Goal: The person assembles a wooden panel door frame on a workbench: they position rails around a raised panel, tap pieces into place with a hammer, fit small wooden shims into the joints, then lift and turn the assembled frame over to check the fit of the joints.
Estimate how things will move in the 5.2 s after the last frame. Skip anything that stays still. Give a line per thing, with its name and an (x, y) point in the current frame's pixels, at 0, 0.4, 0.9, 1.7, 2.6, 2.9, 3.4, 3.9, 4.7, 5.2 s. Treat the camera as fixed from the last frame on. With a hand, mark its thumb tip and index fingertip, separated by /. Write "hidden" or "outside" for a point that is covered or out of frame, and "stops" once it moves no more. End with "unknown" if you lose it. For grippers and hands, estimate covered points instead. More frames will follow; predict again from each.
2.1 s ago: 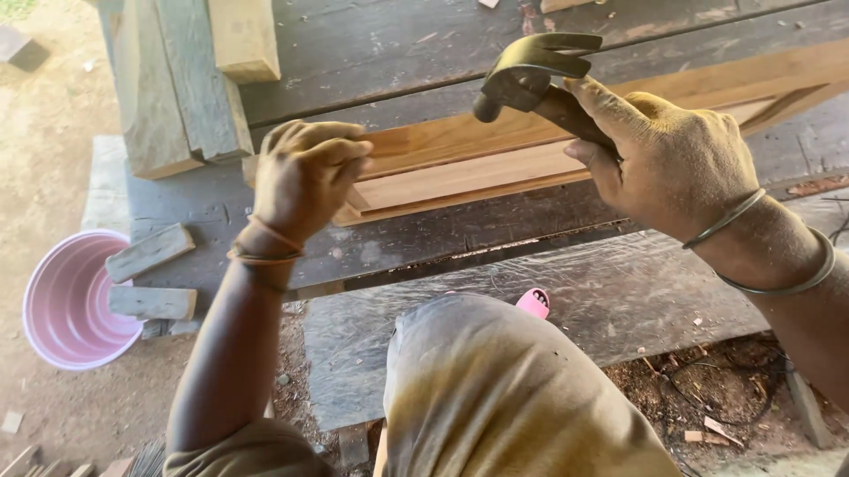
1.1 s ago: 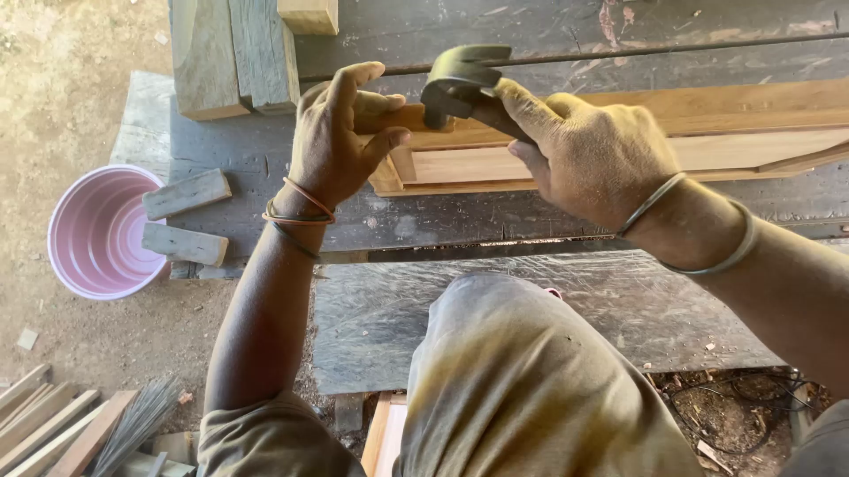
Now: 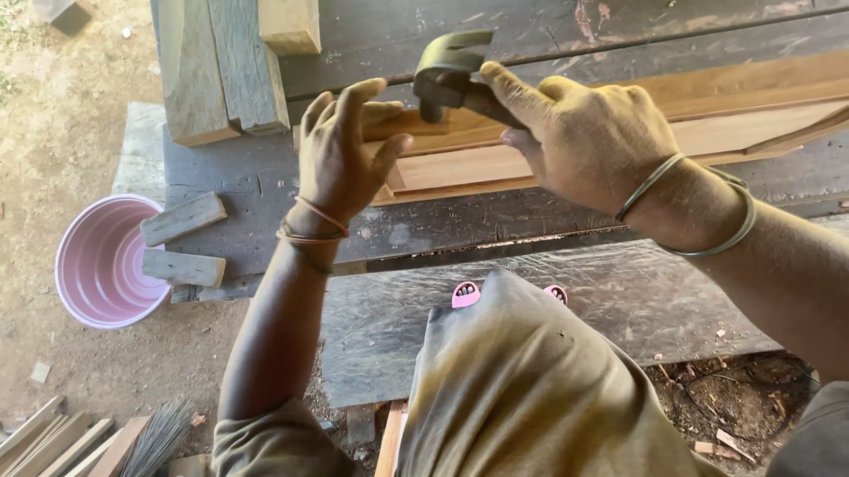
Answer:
claw hammer: (480, 97) (610, 63) (674, 82) (760, 77) outside outside outside outside stops
wooden panel door: (557, 148) (585, 144) (624, 143) (653, 131) (644, 131) (666, 132) (707, 115) (792, 105) (687, 114) (595, 119)
thin wooden shim: (405, 125) (485, 118) (553, 111) (608, 100) outside outside outside outside outside (836, 151)
left hand: (408, 137)/(381, 86) (483, 133)/(458, 76) (540, 125)/(530, 70) (610, 113)/(607, 65) outside outside outside outside (783, 100)/(819, 10) (632, 84)/(612, 39)
right hand: (507, 141)/(491, 66) (597, 122)/(610, 51) (660, 137)/(682, 45) (729, 135)/(753, 44) outside outside outside outside outside (688, 213)/(679, 215)

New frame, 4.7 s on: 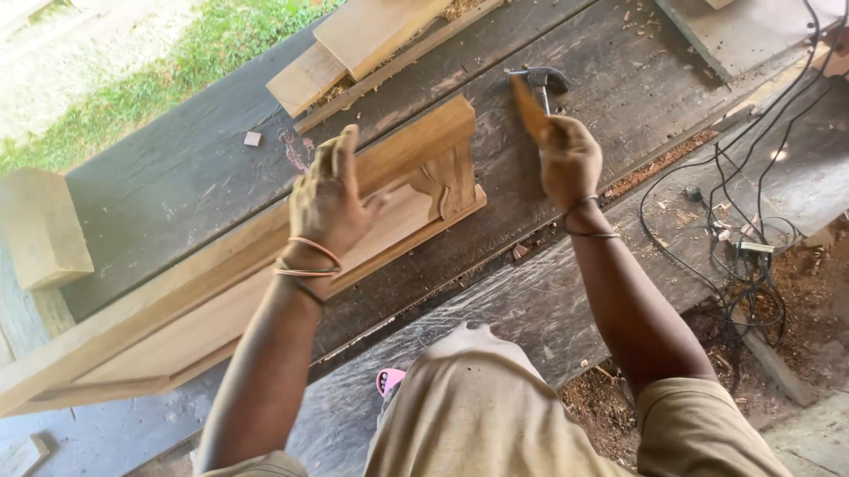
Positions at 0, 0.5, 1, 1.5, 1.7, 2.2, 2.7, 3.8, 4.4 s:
wooden panel door: (265, 272) (265, 265) (269, 241) (46, 63) (16, 66) outside (46, 80) (77, 90) (26, 36)
thin wooden shim: (528, 109) (534, 171) stops
left hand: (388, 196)/(350, 133) (284, 224)/(246, 200) (232, 228)/(199, 194) outside outside outside outside outside outside/(14, 198)
right hand: (547, 122)/(543, 117) (477, 254)/(479, 255) (397, 292)/(420, 300) (267, 135)/(269, 101) (239, 106)/(235, 80) (192, 75)/(195, 32) (329, 187)/(358, 159) (408, 253)/(418, 230) (397, 232)/(411, 210)

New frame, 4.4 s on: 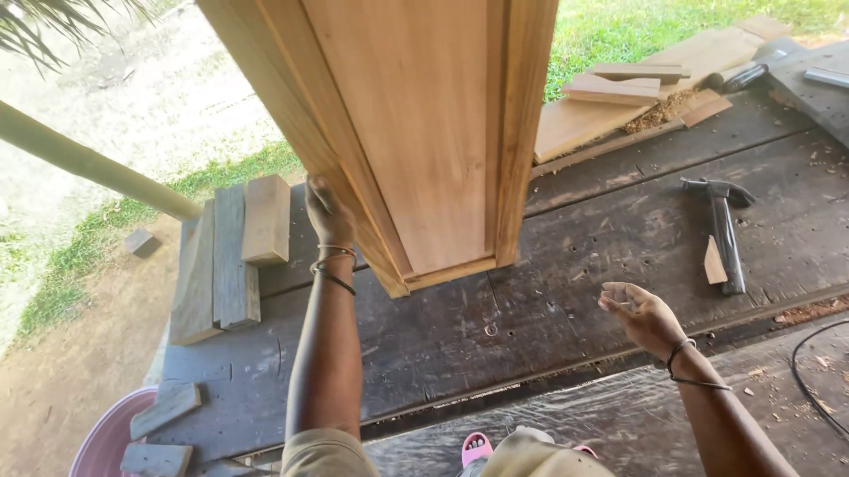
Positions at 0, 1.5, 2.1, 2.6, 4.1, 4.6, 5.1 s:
wooden panel door: (418, 93) (425, 110) (431, 118) (444, 108) (533, 283) (522, 196) (416, 280)
left hand: (316, 181)/(331, 191) outside outside (353, 125)/(329, 94) (415, 288)/(420, 281) (409, 261)/(383, 241) (360, 298)/(358, 299)
right hand: (601, 302)/(607, 288) outside outside outside (604, 201)/(576, 204) (580, 277)/(563, 266) (506, 313)/(514, 316)

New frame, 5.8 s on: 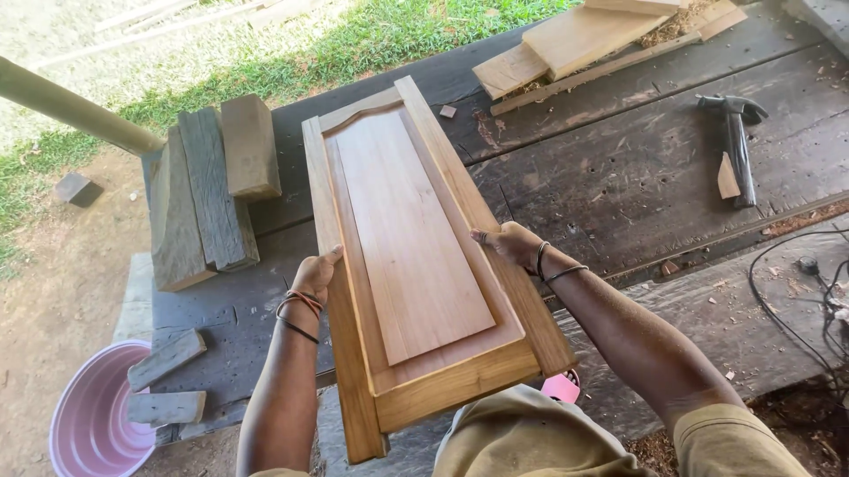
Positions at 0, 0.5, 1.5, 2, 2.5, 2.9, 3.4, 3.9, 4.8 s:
wooden panel door: (409, 238) (404, 227) (378, 196) (379, 200) (377, 204) (377, 205) (376, 203) (389, 199) (396, 192)
left hand: (341, 244)/(341, 261) (304, 284)/(336, 277) (163, 424)/(226, 273) (196, 368)/(244, 304) (199, 372)/(229, 312) (201, 375)/(226, 308) (200, 370)/(226, 302) (239, 361)/(247, 298) (251, 346)/(260, 285)
right hand: (471, 234)/(485, 251) (480, 226)/(484, 237) (590, 155)/(521, 147) (603, 159)/(524, 151) (597, 165)/(518, 154) (587, 173)/(512, 162) (587, 163)/(513, 154) (624, 131)/(529, 136) (629, 124)/(533, 130)

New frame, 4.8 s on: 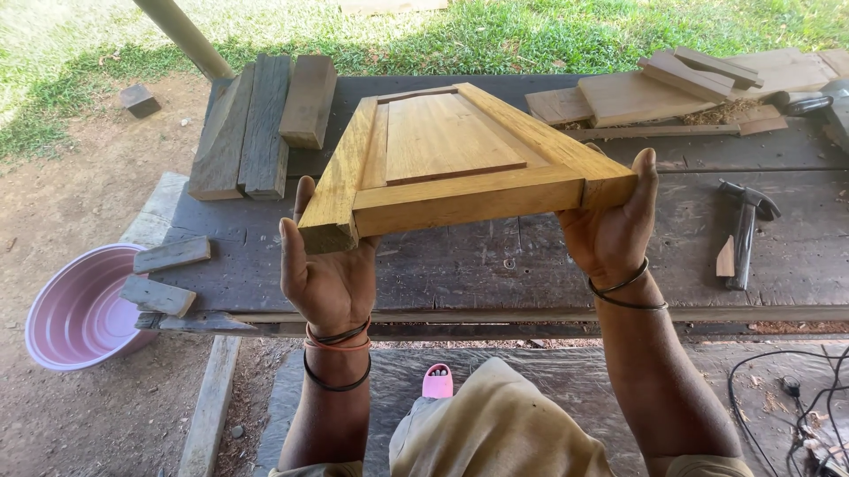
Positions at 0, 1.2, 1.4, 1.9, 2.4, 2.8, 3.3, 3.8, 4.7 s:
wooden panel door: (446, 144) (423, 206) (423, 214) (418, 227) (415, 231) (420, 237) (420, 239) (418, 242) (413, 227)
left hand: (282, 227)/(307, 180) (396, 357)/(390, 356) (391, 352)/(388, 354) (343, 332)/(379, 346) (357, 336)/(385, 347) (380, 324)/(382, 341) (388, 319)/(359, 304) (388, 258)/(356, 249) (383, 238)/(360, 234)
right hand: (661, 156)/(577, 141) (501, 316)/(505, 334) (504, 316)/(508, 340) (514, 296)/(493, 323) (501, 293)/(492, 319) (510, 302)/(521, 337) (520, 321)/(527, 363) (514, 325)/(518, 363) (501, 314)/(498, 339)

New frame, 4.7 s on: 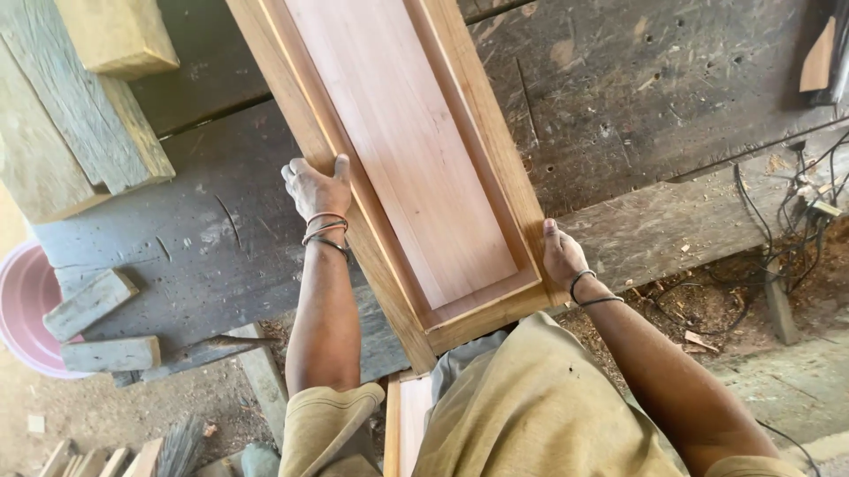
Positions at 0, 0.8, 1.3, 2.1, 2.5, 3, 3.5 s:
wooden panel door: (385, 119) (424, 144) (566, 126) (545, 88) (530, 92) (522, 115) (513, 183)
left hand: (346, 160)/(308, 166) (418, 110)/(396, 35) (587, 42)/outside (586, 313)/(550, 253) (563, 303)/(537, 257) (625, 332)/(587, 273) (593, 387)/(539, 350)
right hand: (549, 221)/(542, 239) (486, 249)/(477, 271) (630, 192)/(614, 62) (648, 51)/(609, 43) (627, 52)/(597, 30) (594, 60)/(567, 36) (559, 26)/(487, 39)

